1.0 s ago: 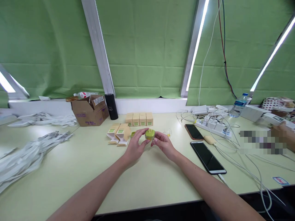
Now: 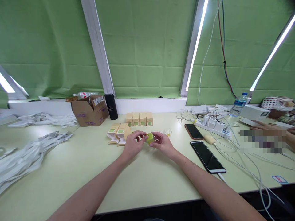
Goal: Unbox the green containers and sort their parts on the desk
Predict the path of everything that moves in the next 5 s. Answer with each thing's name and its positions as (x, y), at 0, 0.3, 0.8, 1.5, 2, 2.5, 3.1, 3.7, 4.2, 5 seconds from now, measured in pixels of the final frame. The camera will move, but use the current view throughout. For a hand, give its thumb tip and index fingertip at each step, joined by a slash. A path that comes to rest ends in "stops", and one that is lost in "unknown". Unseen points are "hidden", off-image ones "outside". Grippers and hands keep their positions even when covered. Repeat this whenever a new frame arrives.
green plastic cap: (150, 138) (149, 139) (148, 137) (139, 131) stops
clear plastic cup: (154, 139) (154, 140) (153, 138) (159, 131) (176, 123) (173, 131) (170, 130) (171, 130) (169, 129) hidden
left hand: (147, 136)/(147, 136) (146, 137)/(147, 138) (144, 133)/(144, 135) (137, 127)/(135, 131) stops
right hand: (149, 145)/(149, 136) (149, 146)/(148, 137) (148, 144)/(149, 136) (156, 136)/(158, 127) (173, 126)/(175, 120) (175, 136)/(171, 127) (170, 132)/(167, 127) (175, 131)/(167, 124) (169, 133)/(166, 126) (164, 134)/(162, 124)

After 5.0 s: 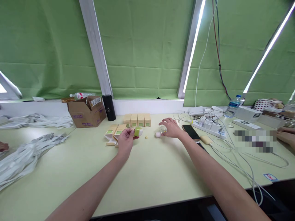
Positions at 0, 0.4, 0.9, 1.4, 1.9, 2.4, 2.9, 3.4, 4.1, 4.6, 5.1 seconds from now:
green plastic cap: (137, 132) (137, 133) (137, 133) (137, 133) (137, 132) (142, 136) (148, 135) (150, 136) (146, 134) stops
white plastic insert: (141, 132) (141, 132) (141, 132) (141, 132) (141, 132) (146, 136) (149, 133) (146, 136) stops
left hand: (136, 129)/(134, 131) (135, 129)/(134, 131) (135, 129)/(134, 132) (135, 129)/(134, 132) (136, 129)/(134, 133) (142, 135)/(141, 137) (147, 140)/(146, 138) (145, 141)/(144, 133) (147, 141)/(145, 133) stops
right hand: (162, 135)/(160, 126) (159, 132)/(158, 131) (159, 133)/(157, 131) (159, 132)/(157, 130) (156, 131)/(152, 125) (145, 142)/(145, 132) (147, 139)/(149, 132) (146, 142)/(149, 129) (153, 132)/(151, 130) (151, 130)/(149, 132) (149, 139)/(145, 133)

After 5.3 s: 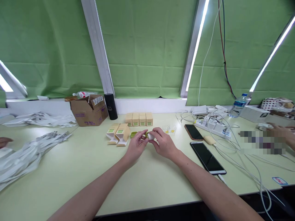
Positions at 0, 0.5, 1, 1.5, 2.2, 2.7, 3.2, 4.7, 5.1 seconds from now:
green plastic cap: (148, 136) (147, 135) (147, 136) (148, 136) (146, 133) (143, 131) (141, 130) (141, 130) (144, 131)
white plastic insert: (151, 136) (151, 137) (150, 137) (151, 136) (159, 128) (157, 131) (153, 125) (153, 130) (153, 130)
left hand: (149, 139)/(149, 131) (148, 138)/(150, 132) (146, 137)/(151, 132) (149, 140)/(150, 132) (146, 136)/(145, 129) (143, 133)/(141, 128) (141, 133)/(139, 128) (142, 134)/(139, 127) (146, 136)/(142, 127)
right hand: (152, 139)/(149, 135) (151, 140)/(147, 134) (151, 138)/(147, 133) (153, 139)/(149, 133) (162, 125)/(156, 128) (155, 134)/(156, 128) (155, 128)/(150, 123) (158, 134)/(152, 126) (155, 136)/(154, 126)

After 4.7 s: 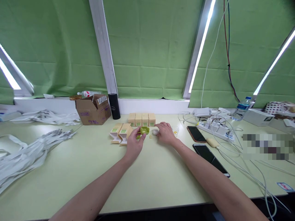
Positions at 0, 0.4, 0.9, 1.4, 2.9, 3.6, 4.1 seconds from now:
green plastic cap: (145, 130) (148, 131) (151, 135) (154, 137) (155, 138) (154, 139) (155, 136)
small yellow plastic key: hidden hidden hidden (157, 140) (150, 138) stops
left hand: (145, 134)/(142, 127) (150, 136)/(145, 128) (154, 142)/(149, 133) (155, 140)/(156, 143) (150, 139)/(150, 138) (150, 140)/(150, 140) (152, 140)/(151, 136)
right hand: (160, 135)/(155, 127) (158, 137)/(157, 126) (152, 145)/(154, 132) (154, 143)/(155, 133) (154, 143)/(154, 135) (154, 144)/(153, 136) (153, 140)/(152, 131)

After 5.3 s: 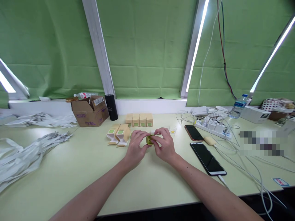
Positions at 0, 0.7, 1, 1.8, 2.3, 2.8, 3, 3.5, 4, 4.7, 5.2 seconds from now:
green plastic cap: (150, 140) (151, 140) (151, 139) (150, 138) (144, 133) (138, 127) (137, 129) (132, 128) (132, 127) (136, 128) (142, 130)
small yellow plastic key: hidden hidden hidden (151, 140) (152, 137) (153, 132) (150, 132) (145, 133) (148, 136) hidden hidden
left hand: (149, 143)/(150, 136) (149, 142)/(150, 135) (149, 141)/(150, 135) (149, 140)/(149, 134) (144, 137)/(142, 129) (138, 129)/(137, 131) (134, 128)/(138, 131) (130, 127)/(133, 131) (135, 128)/(133, 131) (137, 133)/(136, 133) (139, 135)/(142, 134)
right hand: (154, 140)/(149, 139) (155, 138)/(151, 141) (155, 138)/(151, 142) (155, 140)/(153, 144) (157, 138)/(154, 140) (156, 131)/(154, 133) (152, 131)/(150, 133) (147, 134)/(144, 136) (151, 138)/(148, 139) (150, 137)/(147, 135) (144, 134)/(140, 129)

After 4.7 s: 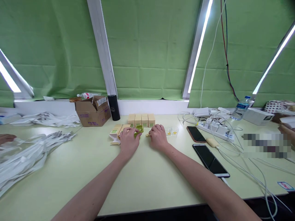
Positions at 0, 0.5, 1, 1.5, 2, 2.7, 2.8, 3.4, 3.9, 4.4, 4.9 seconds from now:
green plastic cap: (139, 129) (145, 131) (144, 133) stops
left hand: (140, 133)/(139, 133) (142, 135)/(144, 134) (137, 140)/(137, 137) (136, 137)/(136, 134) (128, 129)/(130, 125) (135, 137)/(136, 132) (138, 138)/(139, 136) (147, 137)/(146, 134) (147, 135)/(146, 135) (146, 133)/(146, 131) (136, 148)/(136, 151)
right hand: (152, 137)/(149, 136) (147, 135)/(143, 129) (149, 136)/(143, 131) (146, 137)/(143, 133) (156, 130)/(150, 125) (151, 150)/(150, 151) (151, 150)/(149, 151) (151, 136)/(149, 135) (152, 135)/(150, 135) (154, 130)/(152, 130) (157, 122)/(154, 117)

